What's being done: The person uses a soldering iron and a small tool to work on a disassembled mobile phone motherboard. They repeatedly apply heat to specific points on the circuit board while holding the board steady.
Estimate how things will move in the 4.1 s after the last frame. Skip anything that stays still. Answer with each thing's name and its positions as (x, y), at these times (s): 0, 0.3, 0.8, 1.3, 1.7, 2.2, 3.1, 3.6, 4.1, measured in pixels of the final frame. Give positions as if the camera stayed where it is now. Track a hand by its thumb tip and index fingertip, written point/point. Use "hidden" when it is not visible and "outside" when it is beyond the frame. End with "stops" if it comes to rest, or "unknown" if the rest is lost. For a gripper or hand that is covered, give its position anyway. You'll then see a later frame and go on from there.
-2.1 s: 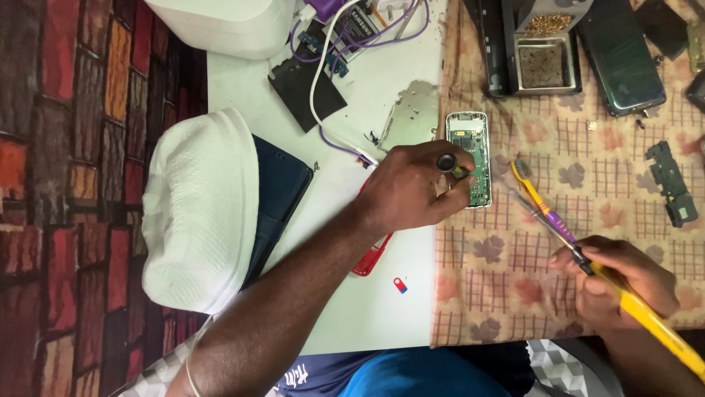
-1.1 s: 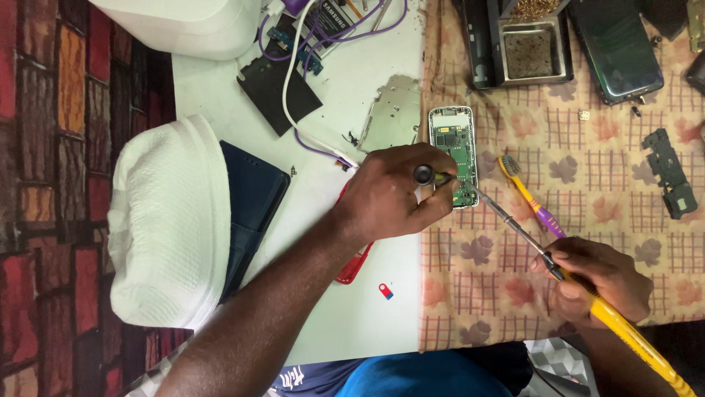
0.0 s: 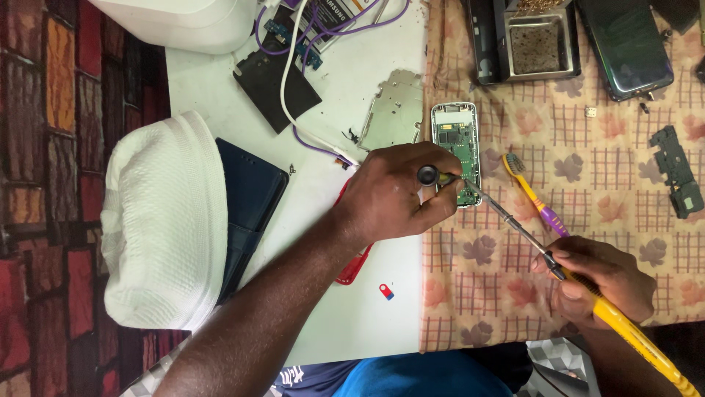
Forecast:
yellow soldering iron: (563, 273) (563, 273) (576, 269) (574, 270) (573, 268) (573, 268) (570, 274) (583, 268) (573, 267)
right hand: (573, 281)/(572, 255) (556, 273)/(552, 251) (582, 277)/(585, 248) (568, 277)/(569, 251) (575, 276)/(576, 247) (574, 272)/(576, 247) (564, 282)/(563, 257) (594, 275)/(591, 247) (582, 281)/(578, 249)

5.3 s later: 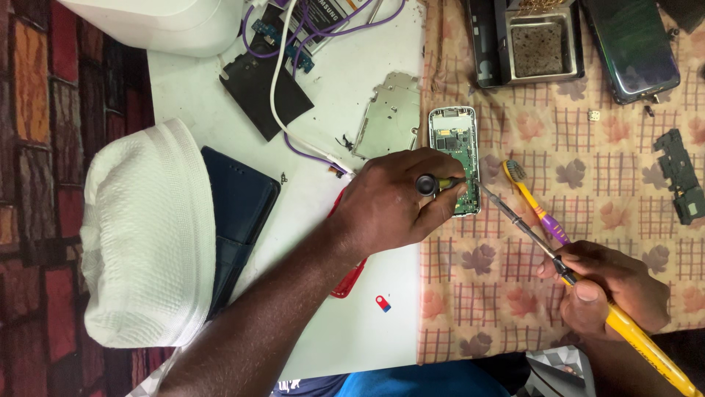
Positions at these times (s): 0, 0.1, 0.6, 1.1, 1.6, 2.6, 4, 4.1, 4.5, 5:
right hand: (577, 286)/(569, 257) (580, 288)/(575, 257) (586, 290)/(576, 257) (581, 293)/(573, 258) (581, 293)/(575, 260) (576, 292)/(572, 260) (566, 291)/(556, 271) (572, 289)/(563, 263) (574, 292)/(571, 264) (565, 284)/(562, 264)

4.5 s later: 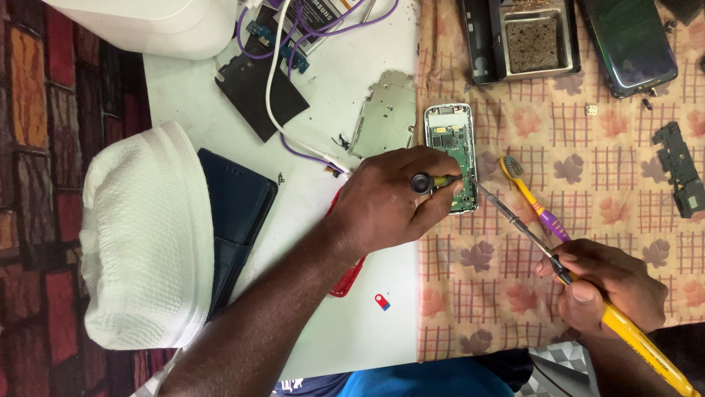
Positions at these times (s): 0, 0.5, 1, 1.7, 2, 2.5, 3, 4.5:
right hand: (572, 287)/(569, 259) (564, 280)/(560, 260) (565, 289)/(563, 260) (563, 282)/(555, 259) (562, 283)/(553, 260) (565, 282)/(555, 258) (568, 290)/(562, 262) (569, 277)/(570, 252)

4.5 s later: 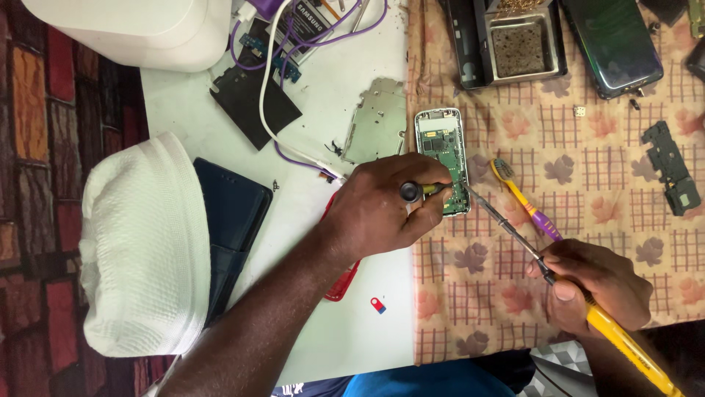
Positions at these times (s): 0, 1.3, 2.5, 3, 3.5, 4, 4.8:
right hand: (558, 277)/(560, 252) (562, 281)/(555, 262) (560, 285)/(561, 260) (545, 283)/(553, 265) (538, 289)/(541, 274) (540, 294)/(545, 268) (540, 296)/(539, 267)

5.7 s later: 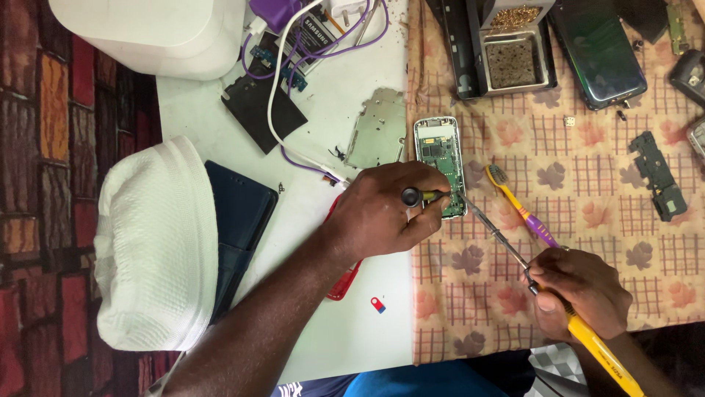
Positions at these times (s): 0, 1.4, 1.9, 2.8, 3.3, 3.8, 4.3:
yellow soldering iron: (538, 290) (597, 167) (590, 146) (583, 151) (625, 147) (595, 146) (591, 146)
right hand: (537, 288)/(540, 270) (588, 163)/(600, 161) (582, 153)/(594, 145) (573, 153)/(585, 149) (621, 156)/(623, 140) (592, 152)/(599, 142) (588, 150)/(595, 146)

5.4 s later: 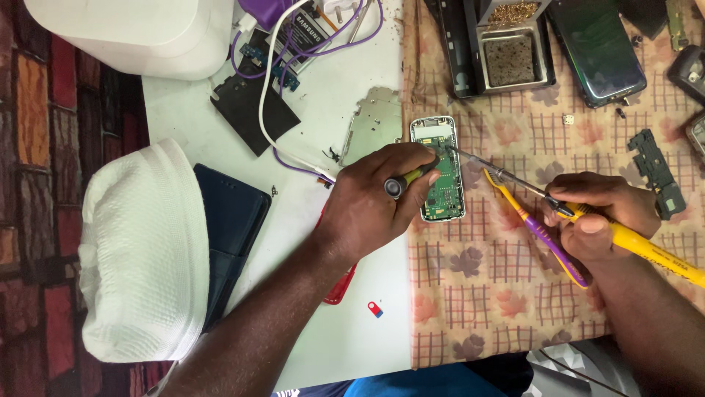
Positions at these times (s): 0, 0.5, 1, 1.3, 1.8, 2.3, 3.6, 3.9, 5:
yellow soldering iron: (572, 210) (568, 209) (566, 210) (565, 210) (564, 210) (564, 211) (560, 212) stops
right hand: (591, 230)/(569, 191) (584, 226)/(559, 189) (583, 230)/(560, 187) (582, 232)/(559, 190) (583, 228)/(558, 191) (576, 225)/(554, 191) (571, 225)/(550, 191) (576, 228)/(555, 190) (562, 221)/(549, 192)

